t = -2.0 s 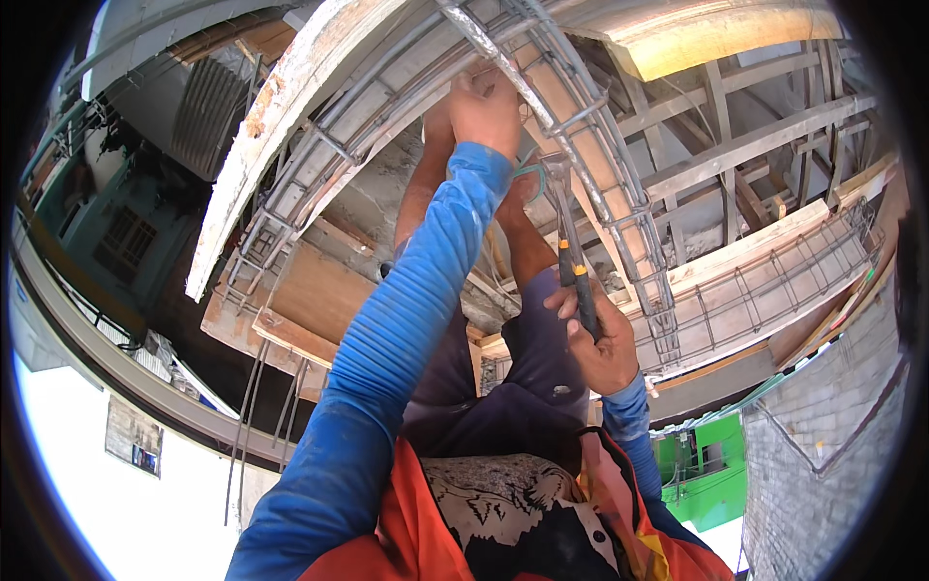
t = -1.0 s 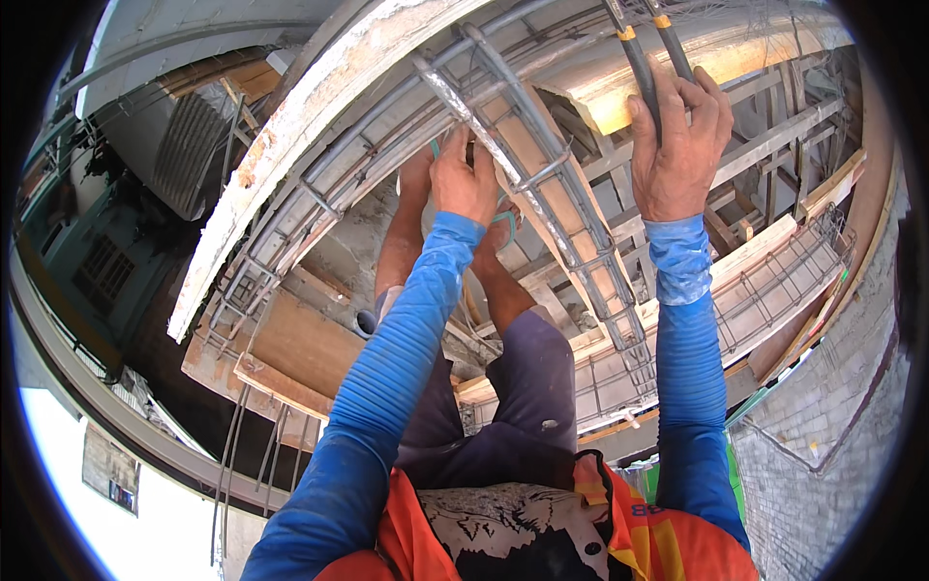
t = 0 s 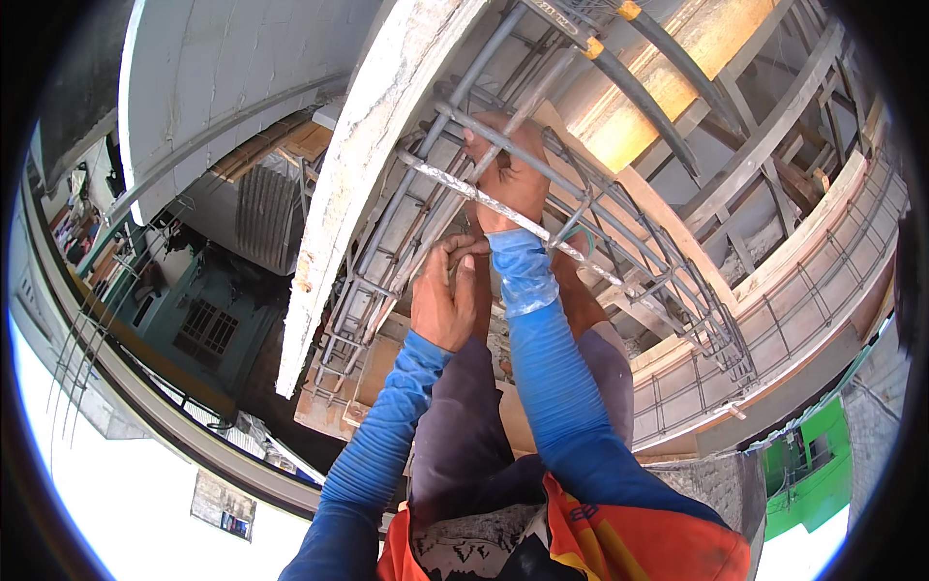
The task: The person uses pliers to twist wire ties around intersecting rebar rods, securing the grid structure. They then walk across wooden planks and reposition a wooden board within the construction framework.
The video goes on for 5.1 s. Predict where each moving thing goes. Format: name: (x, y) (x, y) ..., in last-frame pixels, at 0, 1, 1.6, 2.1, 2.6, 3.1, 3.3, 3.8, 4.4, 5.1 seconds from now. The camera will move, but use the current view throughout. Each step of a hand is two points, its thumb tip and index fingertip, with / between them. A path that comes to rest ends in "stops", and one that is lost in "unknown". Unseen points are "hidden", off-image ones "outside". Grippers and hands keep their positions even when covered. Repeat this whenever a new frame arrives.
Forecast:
left hand: (469, 261)/(467, 240) (486, 233)/(480, 221) (469, 233)/(473, 255) (494, 264)/(490, 241) (473, 259)/(472, 251) (480, 270)/(478, 252) (474, 280)/(481, 252) (483, 310)/(471, 250) (351, 78)/(350, 63) (366, 92)/(363, 77)
right hand: (472, 142)/(478, 121) (459, 127)/(467, 112) (488, 112)/(496, 106) (467, 110)/(477, 105) (475, 112)/(484, 101) (468, 128)/(486, 115) (469, 127)/(486, 114) (476, 126)/(484, 116) (458, 135)/(466, 125) (466, 141)/(465, 134)

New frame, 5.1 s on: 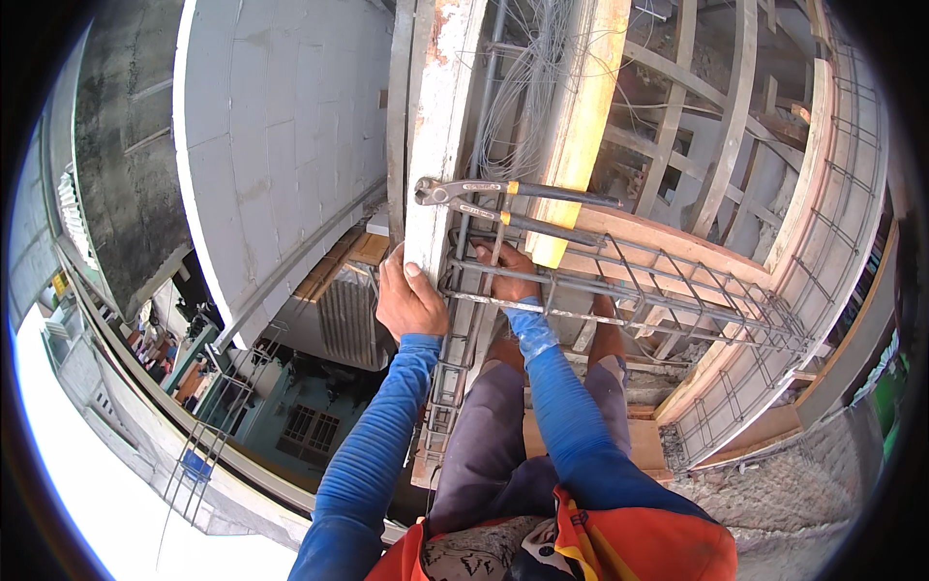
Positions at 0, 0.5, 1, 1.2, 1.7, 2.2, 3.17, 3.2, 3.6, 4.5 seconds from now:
pliers with black and yellow handles: (508, 202) (514, 200) (569, 324) (577, 379) (518, 296) (512, 284) stops
right hand: (484, 254)/(483, 247) (535, 260)/(539, 229) (581, 360)/(585, 335) (585, 406)/(585, 388) (518, 334)/(517, 298) (508, 321)/(508, 285) (520, 316)/(525, 310) (522, 316)/(525, 314) (534, 304)/(525, 315) (518, 316)/(541, 304)

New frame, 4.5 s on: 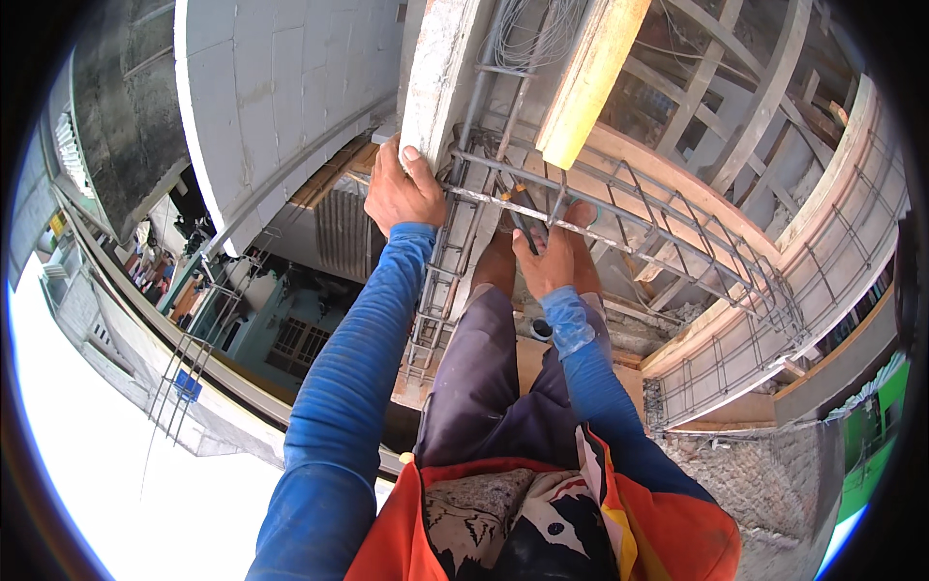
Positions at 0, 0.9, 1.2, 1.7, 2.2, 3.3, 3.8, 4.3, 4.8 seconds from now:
right hand: (519, 228)/(545, 219) (511, 235)/(538, 222) (536, 224)/(516, 246) (514, 236)/(526, 224) (538, 227)/(531, 235) (566, 213)/(535, 229) (560, 216)/(534, 228) (562, 206)/(543, 216) (526, 226)/(534, 228)

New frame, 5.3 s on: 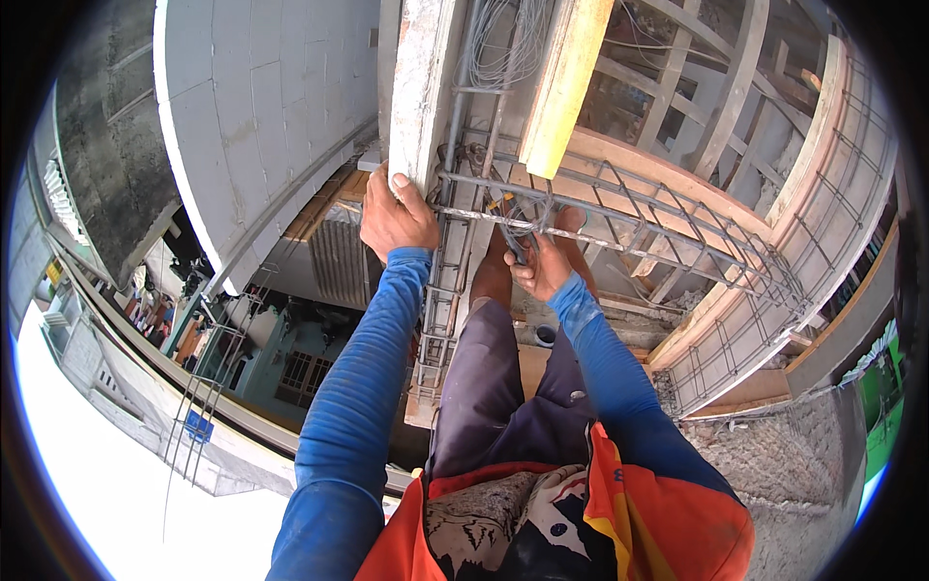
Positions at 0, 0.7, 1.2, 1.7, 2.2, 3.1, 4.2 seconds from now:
left hand: (397, 175)/(390, 166) (393, 174)/(385, 166) (396, 173)/(385, 167) (395, 167)/(374, 156) (507, 281)/(504, 261) (513, 312)/(496, 275) (522, 324)/(506, 279)
right hand: (529, 232)/(509, 239) (537, 233)/(537, 228) (541, 232)/(541, 229) (504, 237)/(532, 219) (507, 236)/(528, 216) (502, 244)/(517, 242) (507, 241)/(526, 226)

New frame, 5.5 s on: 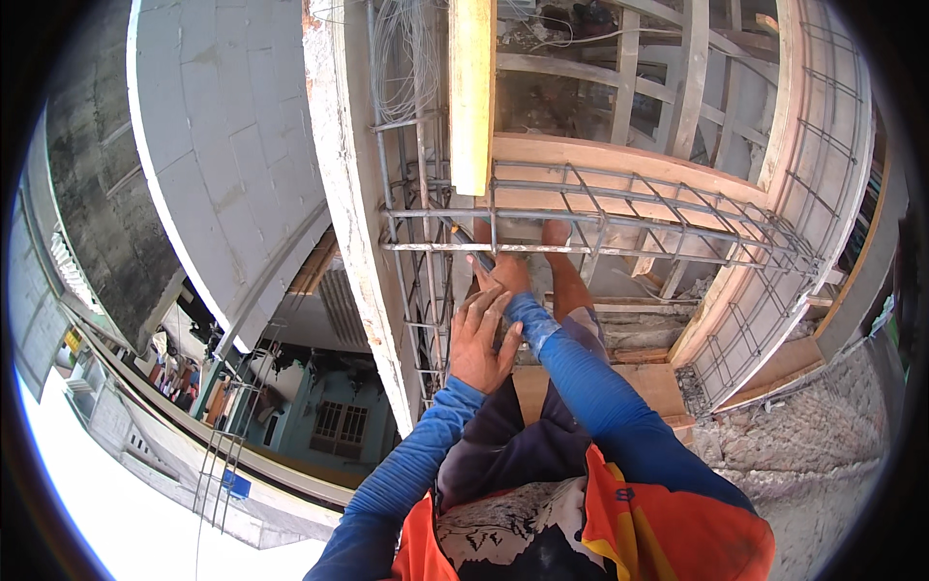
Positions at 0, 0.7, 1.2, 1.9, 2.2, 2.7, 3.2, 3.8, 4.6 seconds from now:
pliers with black and yellow handles: (456, 229) (447, 236) (463, 247) (459, 240) (460, 235) (459, 239) (459, 240) (467, 243) (478, 242)
left hand: (517, 324)/(506, 293) (513, 326)/(504, 294) (358, 215)/(336, 183) (325, 110)/(322, 122) (328, 110)/(324, 121) (330, 108)/(331, 123) (329, 110)/(330, 126) (332, 109)/(327, 125) (335, 105)/(328, 123)
right hand: (467, 258)/(484, 256) (456, 278)/(469, 269) (463, 263)/(472, 257) (466, 266)/(483, 268) (463, 275)/(494, 274) (470, 269)/(495, 294) (470, 270)/(493, 291) (478, 273)/(506, 239) (492, 269)/(510, 240)

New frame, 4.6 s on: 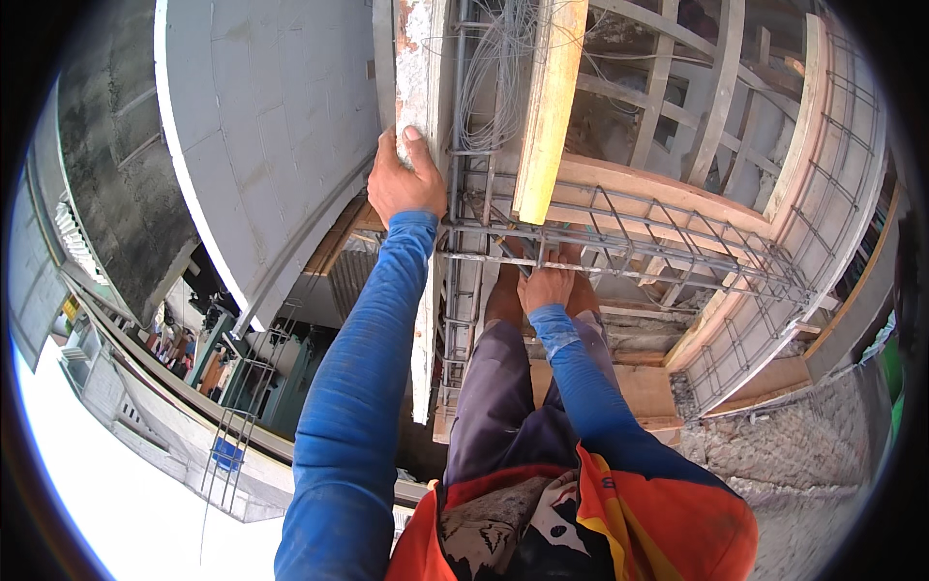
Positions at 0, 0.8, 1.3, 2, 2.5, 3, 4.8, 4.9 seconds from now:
right hand: (521, 275)/(540, 250) (518, 281)/(539, 259) (523, 281)/(547, 262) (515, 277)/(542, 250) (513, 274)/(537, 251) (514, 275)/(547, 264) (525, 263)/(521, 284) (524, 263)/(520, 285)

